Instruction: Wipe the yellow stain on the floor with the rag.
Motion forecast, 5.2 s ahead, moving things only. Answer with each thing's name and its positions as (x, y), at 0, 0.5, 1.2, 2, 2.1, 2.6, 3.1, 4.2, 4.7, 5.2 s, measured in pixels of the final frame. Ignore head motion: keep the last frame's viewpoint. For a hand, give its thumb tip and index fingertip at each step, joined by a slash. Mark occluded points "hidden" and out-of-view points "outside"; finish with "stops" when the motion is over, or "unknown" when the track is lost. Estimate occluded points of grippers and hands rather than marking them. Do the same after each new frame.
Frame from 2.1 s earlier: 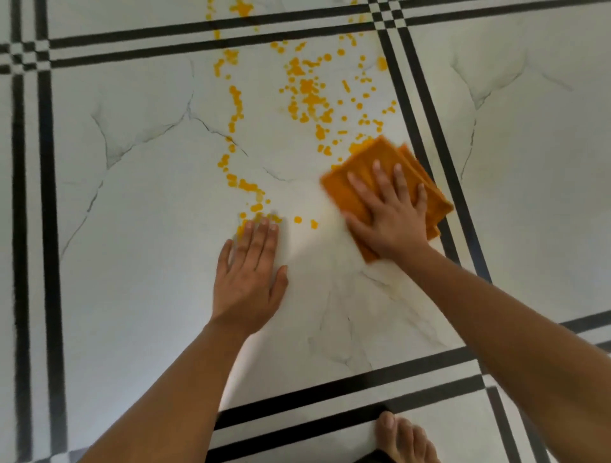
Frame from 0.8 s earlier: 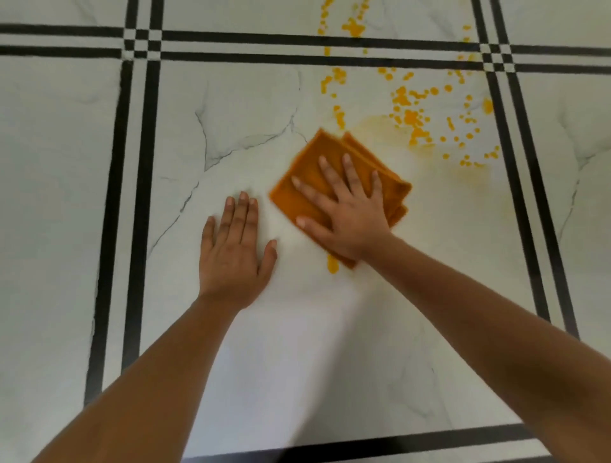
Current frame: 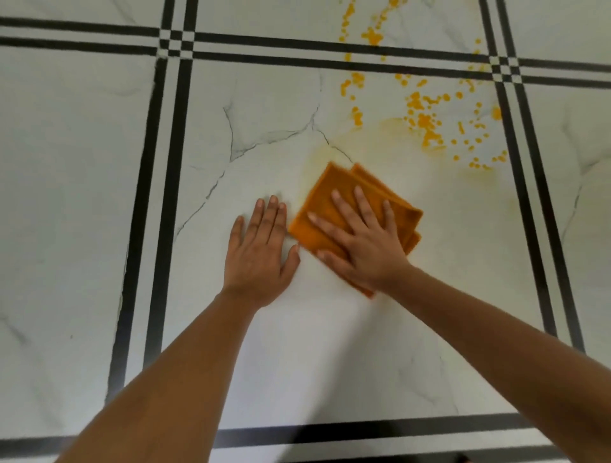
orange rag: (355, 227) (421, 222) (419, 208) (475, 139) (485, 164) (496, 174) (553, 230) (466, 121) (467, 90) (450, 64)
left hand: (295, 245)/(279, 205) (342, 244)/(331, 206) (457, 198)/(421, 168) (524, 153)/(513, 113) (524, 187)/(526, 145) (543, 195)/(538, 150) (593, 262)/(606, 219) (504, 142)/(502, 105) (499, 110)/(508, 74) (481, 86)/(489, 51)
right hand: (320, 249)/(315, 210) (383, 237)/(384, 199) (518, 176)/(523, 156) (542, 161)/(552, 142) (544, 159)/(552, 141) (575, 219)/(593, 204) outside (514, 159)/(524, 143) (517, 124)/(527, 121) (497, 110)/(515, 103)

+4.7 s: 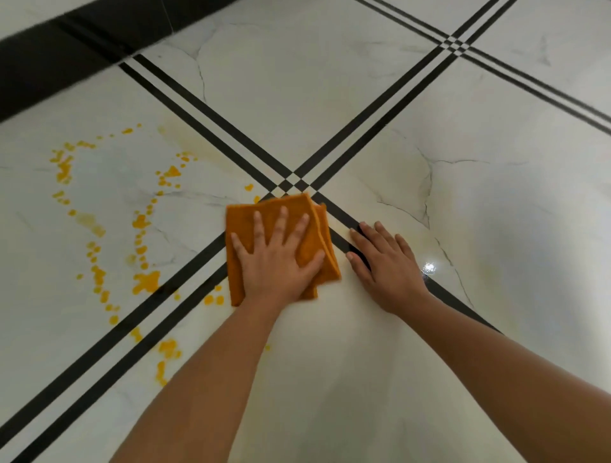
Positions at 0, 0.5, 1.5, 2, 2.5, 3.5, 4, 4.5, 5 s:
orange rag: (280, 249) (244, 237) (222, 316) (204, 397) (162, 390) (209, 442) (186, 378) (163, 251) (131, 250)
left hand: (323, 248)/(299, 206) (288, 236)/(265, 196) (270, 314)/(245, 266) (259, 396)/(233, 338) (218, 377)/(182, 329) outside/(74, 430) (99, 407)/(73, 367) (48, 296)/(9, 270) (59, 262)/(23, 236)
right hand: (348, 250)/(350, 224) (321, 248)/(327, 218) (314, 325)/(317, 281) (262, 332)/(264, 287) (255, 332)/(259, 289) outside/(151, 423) (143, 438)/(125, 371) (107, 273)/(120, 229) (98, 283)/(90, 239)

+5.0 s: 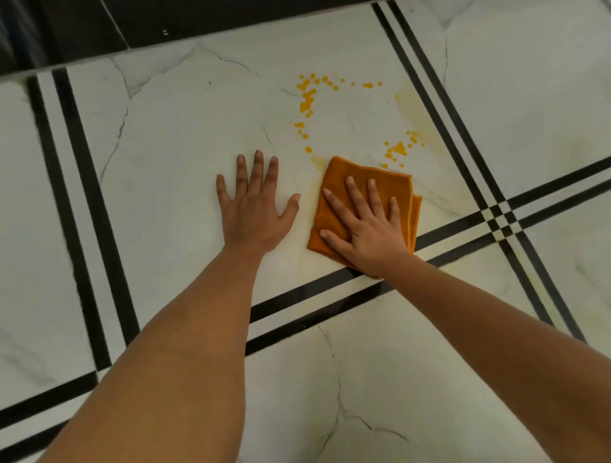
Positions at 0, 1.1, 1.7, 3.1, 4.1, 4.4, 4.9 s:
orange rag: (365, 215) (417, 149) (406, 133) (318, 136) (337, 156) (390, 138) (492, 162)
left hand: (295, 194)/(271, 155) (331, 156)/(307, 128) (320, 128)/(292, 105) (260, 126)/(226, 108) (296, 189)/(269, 168) (326, 174)/(299, 153) (412, 149)/(394, 122)
right hand: (324, 229)/(329, 186) (380, 158)/(378, 124) (441, 74)/(418, 94) (284, 145)/(269, 112) (304, 162)/(297, 126) (363, 139)/(364, 105) (465, 159)/(467, 129)

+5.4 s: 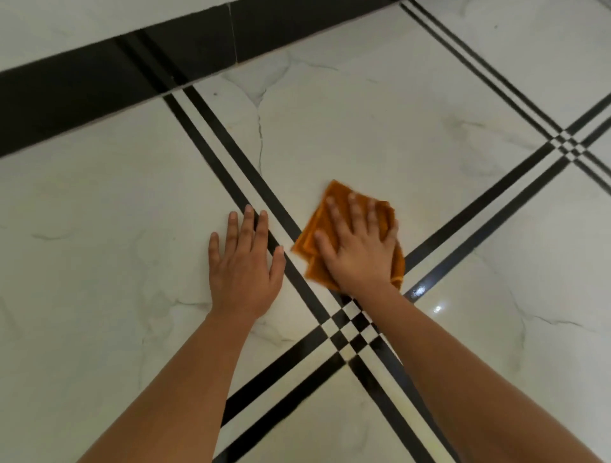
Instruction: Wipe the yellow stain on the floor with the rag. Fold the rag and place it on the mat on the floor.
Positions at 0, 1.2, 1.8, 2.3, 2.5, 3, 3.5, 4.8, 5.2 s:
orange rag: (349, 239) (223, 158) (112, 246) (35, 330) (59, 395) outside outside hidden hidden
left hand: (280, 246)/(261, 212) (143, 198)/(114, 168) (6, 298)/outside outside outside outside outside unknown
right hand: (320, 229)/(332, 193) (186, 154)/(194, 119) (59, 267)/(47, 221) outside (7, 449)/outside outside outside unknown

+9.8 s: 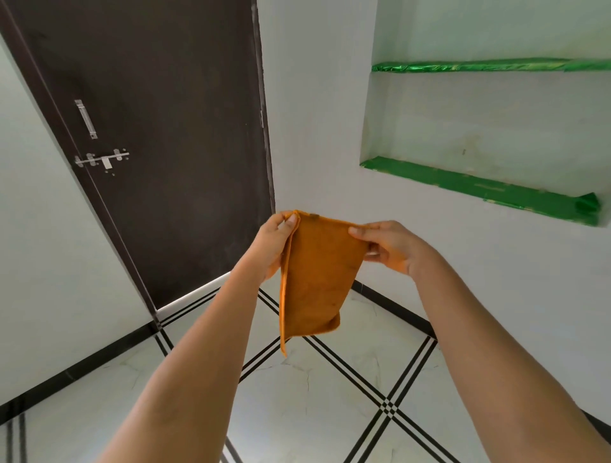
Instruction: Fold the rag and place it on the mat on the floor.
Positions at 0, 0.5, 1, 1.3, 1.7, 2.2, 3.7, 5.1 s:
orange rag: (320, 275) (334, 305) (326, 289) (323, 266) (319, 267) (312, 267) hidden hidden
left hand: (294, 211)/(299, 213) (314, 268)/(311, 264) (306, 260)/(294, 230) (300, 244)/(295, 243) (287, 226)/(282, 232) (285, 247)/(276, 247) unknown
right hand: (348, 228)/(349, 229) (347, 268)/(353, 256) (350, 268)/(348, 245) (344, 241)/(350, 241) (335, 241)/(347, 227) (329, 248)/(335, 243) unknown

